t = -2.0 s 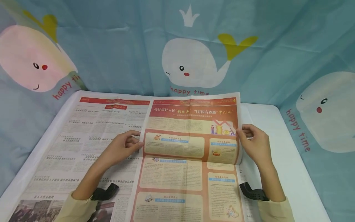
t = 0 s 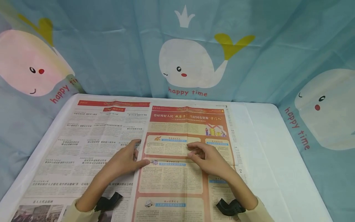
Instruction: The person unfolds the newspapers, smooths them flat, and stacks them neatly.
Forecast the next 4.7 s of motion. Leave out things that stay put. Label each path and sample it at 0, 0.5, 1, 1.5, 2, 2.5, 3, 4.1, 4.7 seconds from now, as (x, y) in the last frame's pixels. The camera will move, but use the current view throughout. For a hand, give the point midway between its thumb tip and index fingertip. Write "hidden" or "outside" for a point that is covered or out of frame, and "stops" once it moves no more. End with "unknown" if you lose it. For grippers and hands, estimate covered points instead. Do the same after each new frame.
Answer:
left hand: (141, 152) (140, 155) (140, 154) (141, 154) (144, 153) (142, 161) (143, 160) (148, 161) (147, 161)
right hand: (183, 152) (165, 159) (148, 164) (148, 158) (144, 161) (141, 159) (142, 163) (140, 166) (147, 158)

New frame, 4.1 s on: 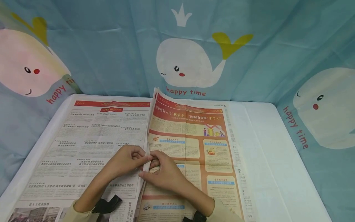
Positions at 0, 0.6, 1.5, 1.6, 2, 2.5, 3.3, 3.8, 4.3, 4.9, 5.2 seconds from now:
newspaper with red and orange illustrated page: (187, 161) (187, 160) (180, 164) (177, 165) (171, 161) (167, 159) (164, 158) (172, 156) (176, 154) (180, 152) (180, 153)
left hand: (145, 162) (144, 162) (135, 156) (134, 156) (129, 154) (116, 155) (97, 157) (84, 157) (69, 156) (64, 157) (65, 159)
right hand: (137, 167) (144, 159) (154, 151) (157, 150) (168, 143) (185, 141) (212, 143) (228, 142) (253, 138) (272, 132) (270, 136)

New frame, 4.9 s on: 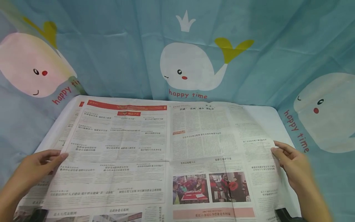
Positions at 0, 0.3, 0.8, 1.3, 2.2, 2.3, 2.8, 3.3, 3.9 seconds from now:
left hand: (57, 155) (57, 157) (61, 161) unknown
right hand: (270, 147) (269, 151) (269, 152) stops

